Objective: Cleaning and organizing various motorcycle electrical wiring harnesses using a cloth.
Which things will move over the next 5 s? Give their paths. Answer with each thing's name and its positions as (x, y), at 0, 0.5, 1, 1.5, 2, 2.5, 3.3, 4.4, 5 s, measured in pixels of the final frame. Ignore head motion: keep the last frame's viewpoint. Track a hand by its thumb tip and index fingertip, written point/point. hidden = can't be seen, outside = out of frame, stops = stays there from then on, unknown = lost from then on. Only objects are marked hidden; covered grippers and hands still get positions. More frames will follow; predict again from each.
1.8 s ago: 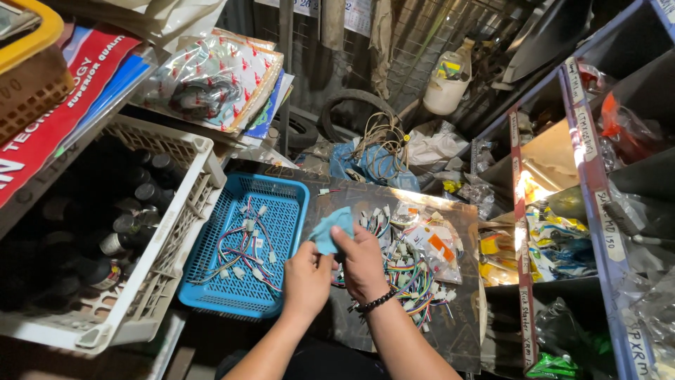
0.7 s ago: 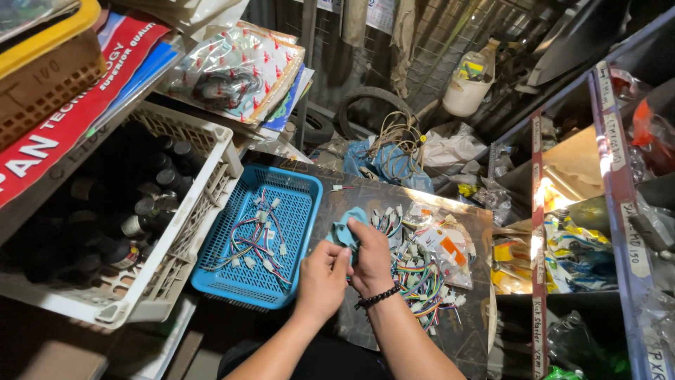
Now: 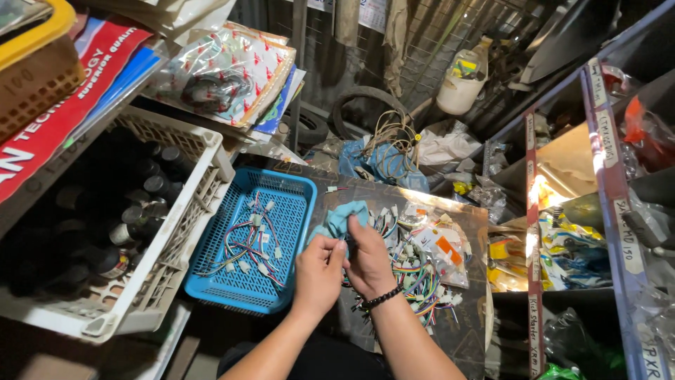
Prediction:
light blue cloth: (340, 223) (342, 222) (341, 217) (344, 215) (351, 218) (345, 232) (344, 225) (374, 219) (357, 227)
wiring harness with white connectors: (344, 259) (344, 258) (346, 253) (337, 227) (345, 228) (332, 220) (340, 211) (347, 225) (339, 225)
left hand: (342, 247)/(340, 253) (342, 243)/(340, 248) (343, 244)/(343, 246) (334, 237)/(342, 243) (339, 244)/(345, 246) (331, 238)/(335, 242) (336, 240)/(337, 246) (340, 243)/(339, 253) (331, 245)/(332, 248)
right hand: (354, 220)/(343, 222) (354, 215)/(347, 220) (353, 209)/(347, 217) (350, 212)/(341, 228) (360, 213)/(352, 214) (348, 225)/(343, 221) (344, 223)/(338, 227) (404, 207)/(379, 207) (369, 210)/(360, 212)

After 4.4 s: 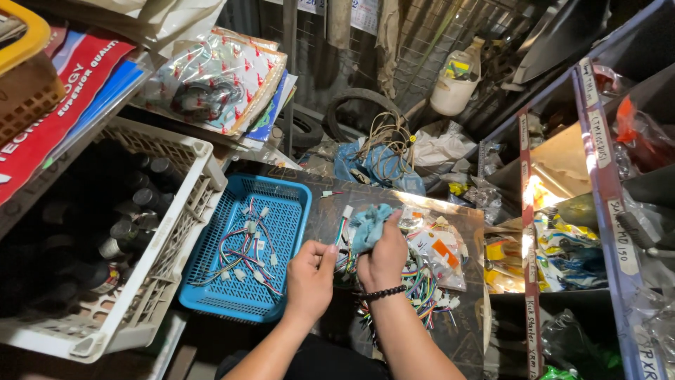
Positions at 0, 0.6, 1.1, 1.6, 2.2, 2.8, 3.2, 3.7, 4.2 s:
light blue cloth: (368, 226) (351, 234) (293, 243) (275, 242) (292, 237) (380, 265) (430, 307) (439, 317) (428, 307)
wiring harness with white connectors: (341, 232) (333, 232) (272, 235) (254, 238) (251, 240) hidden hidden hidden hidden
left hand: (334, 251)/(333, 261) (324, 252)/(326, 256) (274, 254)/(275, 251) (264, 262)/(260, 259) (278, 257)/(267, 248) (357, 269)/(353, 256) (404, 300)/(401, 287) (416, 310)/(411, 296) (411, 300)/(405, 288)
right hand: (398, 213)/(373, 213) (363, 216)/(353, 219) (282, 249)/(277, 255) (265, 249)/(262, 252) (283, 242)/(281, 245) (377, 262)/(373, 268) (428, 301)/(422, 300) (434, 307)/(433, 305) (425, 301)/(431, 294)

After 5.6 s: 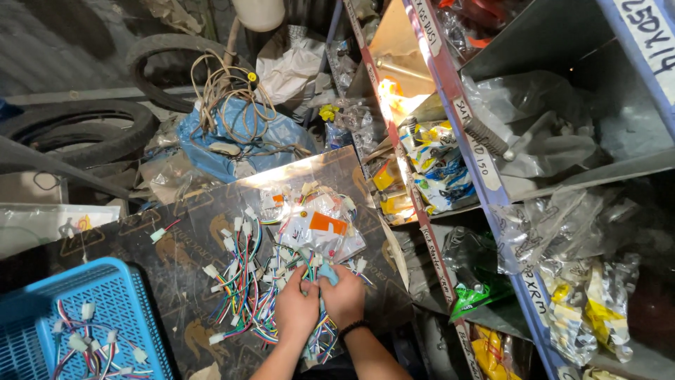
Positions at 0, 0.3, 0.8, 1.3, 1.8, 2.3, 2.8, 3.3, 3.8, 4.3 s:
light blue cloth: (326, 273) (320, 275) (320, 277) (308, 285) (304, 293) (302, 301) (306, 308) (312, 301) (310, 307) (306, 306)
wiring harness with white connectors: (312, 271) (309, 271) (306, 273) (289, 279) (280, 285) (288, 290) (293, 303) (299, 309) (294, 303) (291, 315)
left hand: (312, 287)/(304, 269) (309, 286)/(304, 269) (304, 282)/(303, 271) (288, 287)/(287, 269) (278, 297)/(278, 286) (293, 312)/(297, 310) (298, 317)/(302, 314) (304, 321)/(306, 320) (291, 317)/(295, 310) (294, 320)/(299, 319)
right hand: (323, 281)/(330, 269) (317, 282)/(319, 273) (312, 279)/(311, 276) (302, 285)/(300, 272) (312, 287)/(304, 279) (303, 293)/(298, 288) (306, 293)/(300, 295) (317, 286)/(308, 297) (344, 282)/(307, 273) (309, 297)/(303, 295)

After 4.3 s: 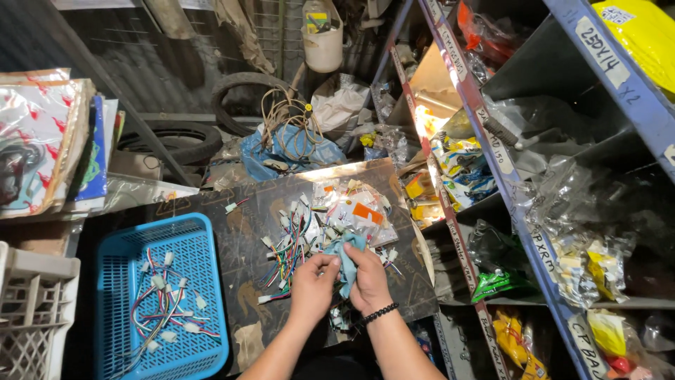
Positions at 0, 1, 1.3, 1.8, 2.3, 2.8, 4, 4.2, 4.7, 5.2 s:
light blue cloth: (346, 255) (346, 242) (347, 244) (351, 241) (346, 239) (340, 234) (335, 224) (339, 217) (330, 222) (341, 229)
wiring harness with white connectors: (333, 261) (336, 257) (336, 256) (337, 256) (328, 253) (323, 234) (322, 232) (329, 237) (325, 232) (323, 225)
left hand: (335, 264)/(339, 266) (335, 262)/(336, 264) (335, 262)/(337, 264) (338, 264)/(338, 267) (327, 258)/(330, 259) (321, 250)/(323, 232) (322, 239)/(323, 231) (328, 243)/(331, 234) (321, 244)/(323, 237) (315, 242)/(319, 237)
right hand: (349, 247)/(344, 247) (352, 235)/(344, 239) (352, 240)/(344, 241) (355, 235)/(348, 243) (351, 231)/(344, 234) (336, 233)/(328, 235) (334, 211)/(330, 216) (344, 206)/(336, 215) (339, 215)/(331, 219) (357, 217)/(342, 218)

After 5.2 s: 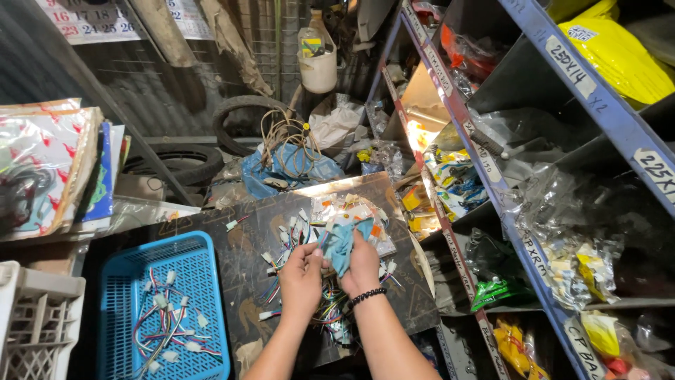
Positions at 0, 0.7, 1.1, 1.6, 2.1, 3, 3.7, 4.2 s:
light blue cloth: (342, 242) (329, 239) (340, 239) (320, 242) (328, 243) (340, 239) (331, 241) (333, 238)
wiring harness with white connectors: (324, 239) (321, 256) (325, 248) (320, 231) (323, 231) (331, 259) stops
left hand: (317, 255)/(321, 250) (316, 259)/(321, 262) (319, 260)/(323, 264) (310, 257)/(317, 258) (311, 255)/(317, 256) (329, 260)/(331, 260) stops
right hand: (357, 230)/(342, 231) (328, 233)/(325, 244) (340, 226)/(335, 231) (323, 240)/(323, 239) (363, 226)/(339, 229) (348, 237)/(345, 231) (340, 241)/(334, 238) (342, 237)/(337, 231)

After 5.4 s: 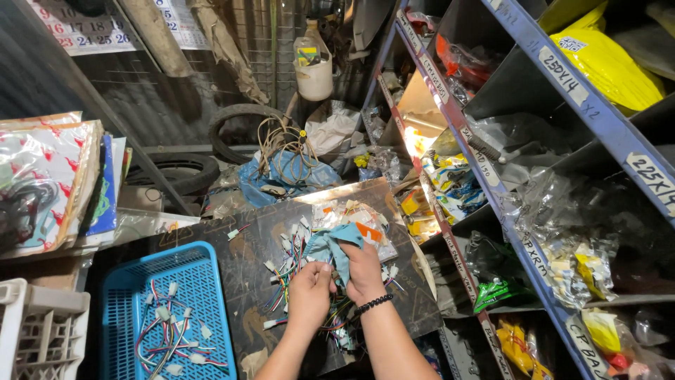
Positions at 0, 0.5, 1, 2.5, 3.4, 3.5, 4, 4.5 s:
light blue cloth: (334, 247) (337, 249) (337, 250) (328, 255) (330, 252) (325, 252) (262, 274) (198, 315)
wiring harness with white connectors: (331, 269) (334, 272) (334, 273) (324, 278) (327, 279) (321, 280) (264, 284) (196, 317)
left hand: (326, 269)/(333, 272) (328, 272)/(335, 274) (329, 273)/(335, 275) (327, 280)/(332, 276) (322, 278)/(326, 275) (317, 279)/(322, 276) (261, 299)/(269, 294) (205, 337)/(212, 327)
right hand: (342, 244)/(336, 239) (344, 245)/(339, 241) (344, 248)/(340, 243) (332, 257)/(327, 252) (333, 246)/(329, 241) (328, 250)/(325, 245) (263, 273)/(259, 268) (199, 312)/(191, 311)

